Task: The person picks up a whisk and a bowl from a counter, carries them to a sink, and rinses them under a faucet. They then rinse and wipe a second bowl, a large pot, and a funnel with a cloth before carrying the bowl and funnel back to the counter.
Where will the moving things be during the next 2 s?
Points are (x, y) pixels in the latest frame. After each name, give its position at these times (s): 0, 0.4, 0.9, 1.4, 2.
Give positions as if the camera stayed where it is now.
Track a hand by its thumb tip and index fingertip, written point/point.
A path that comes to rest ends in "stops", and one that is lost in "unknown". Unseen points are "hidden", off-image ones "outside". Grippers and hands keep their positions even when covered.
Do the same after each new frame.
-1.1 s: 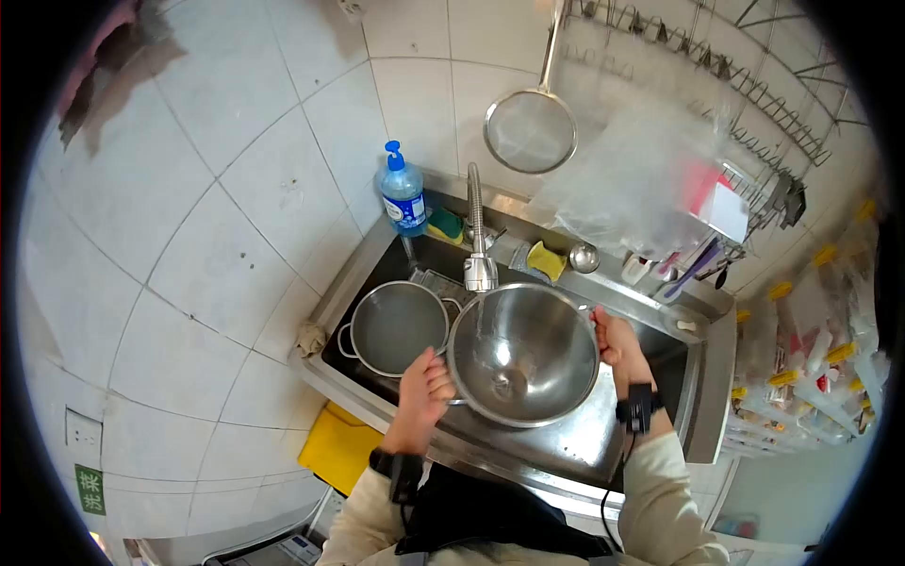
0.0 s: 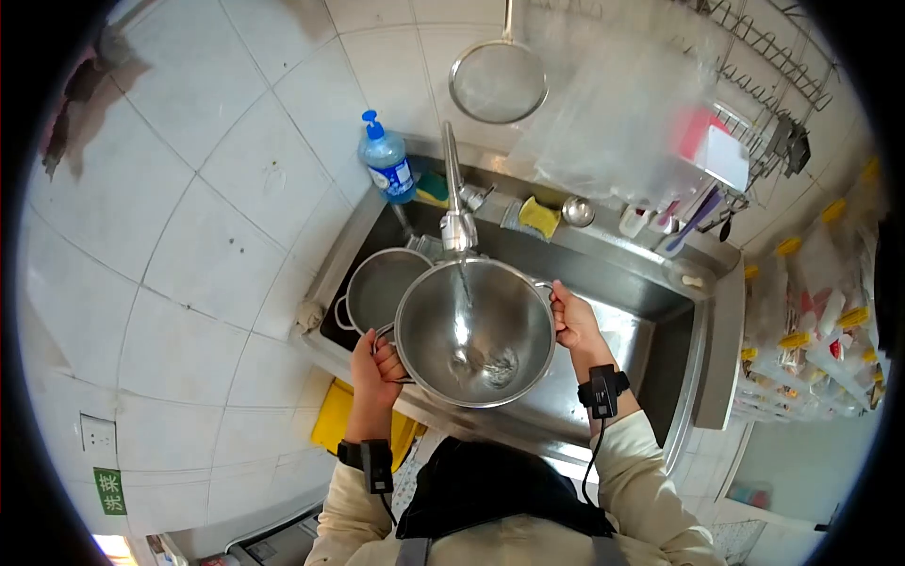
large stainless steel pot: (474, 333) (489, 331) (553, 347) (606, 366) (587, 386)
left hand: (371, 325)/(374, 343) (387, 336)/(393, 357) (471, 353)/(478, 371) (578, 413)/(584, 409) (569, 410)/(573, 417)
right hand: (557, 277)/(556, 293) (575, 262)/(575, 285) (629, 274)/(624, 290) (499, 246)/(526, 249) (481, 274)/(496, 264)

